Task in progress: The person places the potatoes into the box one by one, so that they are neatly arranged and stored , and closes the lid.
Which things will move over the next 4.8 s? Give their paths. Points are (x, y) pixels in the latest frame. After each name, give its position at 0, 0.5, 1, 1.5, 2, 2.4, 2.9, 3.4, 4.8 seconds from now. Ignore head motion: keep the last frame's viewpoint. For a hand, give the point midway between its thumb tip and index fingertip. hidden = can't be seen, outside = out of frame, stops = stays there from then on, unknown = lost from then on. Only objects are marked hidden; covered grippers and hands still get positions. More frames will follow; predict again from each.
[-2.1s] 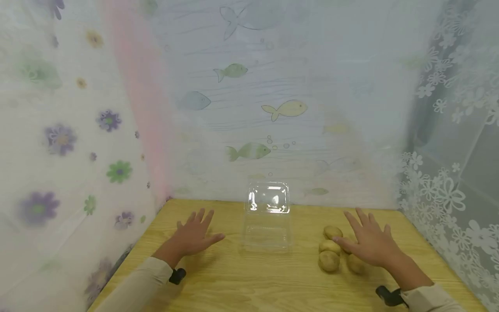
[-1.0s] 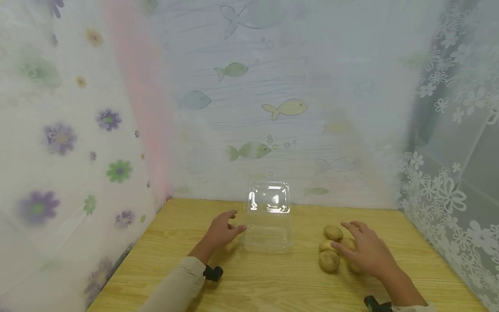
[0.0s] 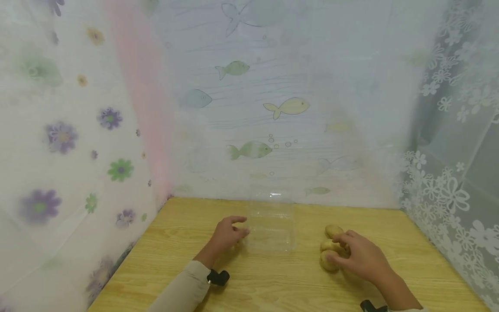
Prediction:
clear plastic clamshell box: (271, 223) (271, 228) (272, 237) (273, 243) stops
round brownish potato: (330, 260) (330, 260) (330, 260) (330, 260) (330, 260) (330, 258) (329, 257) (325, 252) (298, 238)
left hand: (246, 224) (247, 230) (247, 238) (248, 245) (249, 248) stops
right hand: (326, 249) (326, 252) (326, 257) (326, 260) (325, 260) (325, 261) (324, 257) (321, 252) (294, 240)

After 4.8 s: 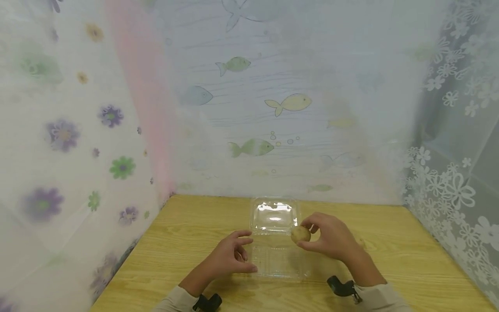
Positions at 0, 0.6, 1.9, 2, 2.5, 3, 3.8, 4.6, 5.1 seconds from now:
round brownish potato: (300, 235) (288, 233) (267, 245) (266, 246) (263, 249) stops
right hand: (297, 237) (285, 235) (264, 245) (263, 245) (260, 250) stops

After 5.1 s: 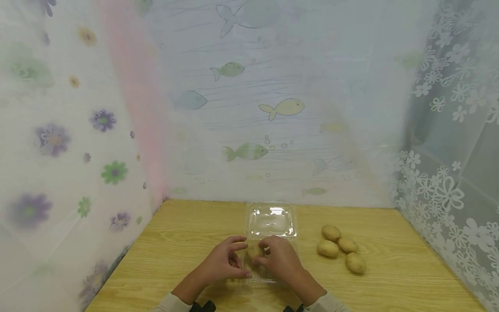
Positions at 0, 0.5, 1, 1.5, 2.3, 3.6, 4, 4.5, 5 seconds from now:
right hand: (253, 254) (253, 255) (254, 252) (264, 247) (289, 243) (318, 239) (318, 240) (318, 244) (317, 245)

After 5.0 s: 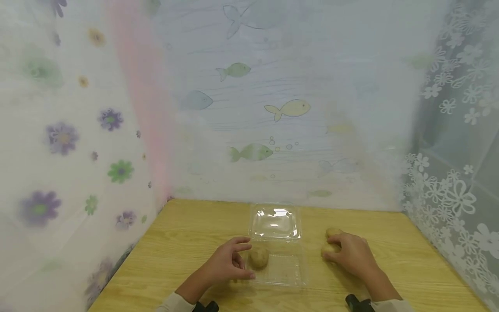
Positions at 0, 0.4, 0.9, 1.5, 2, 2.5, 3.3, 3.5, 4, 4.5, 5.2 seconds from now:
oval yellow potato: (330, 250) (330, 251) (330, 249) (329, 244) (323, 238) (318, 233) (311, 233) (308, 234) (301, 237) (297, 240) (292, 244)
right hand: (321, 247) (321, 248) (322, 245) (321, 240) (315, 235) (310, 230) (302, 232) (299, 232) (292, 236) (289, 239) (284, 243)

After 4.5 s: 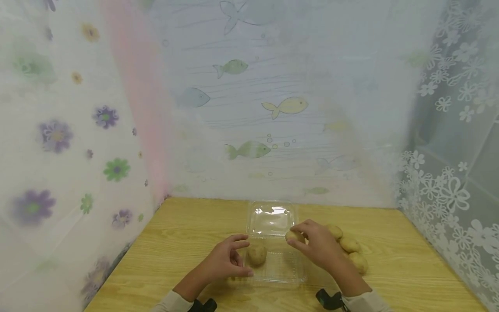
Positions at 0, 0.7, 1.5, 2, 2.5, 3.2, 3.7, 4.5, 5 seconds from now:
oval yellow potato: (295, 237) (289, 241) (282, 246) (279, 247) (277, 251) (275, 252) stops
right hand: (286, 236) (281, 240) (275, 246) (273, 248) (272, 250) (272, 251) (274, 254) (275, 252) (279, 242)

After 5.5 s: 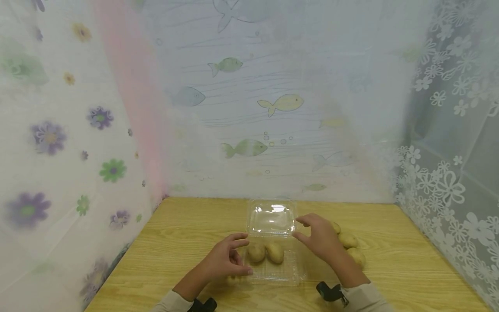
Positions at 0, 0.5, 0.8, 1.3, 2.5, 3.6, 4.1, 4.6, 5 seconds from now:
oval yellow potato: (334, 228) (334, 228) (334, 228) (334, 228) (329, 227) (328, 224) (324, 222) (320, 221) (315, 220)
right hand: (292, 227) (305, 222) (313, 221) (319, 223) (325, 226) (323, 222) (320, 220) (315, 219) (309, 219)

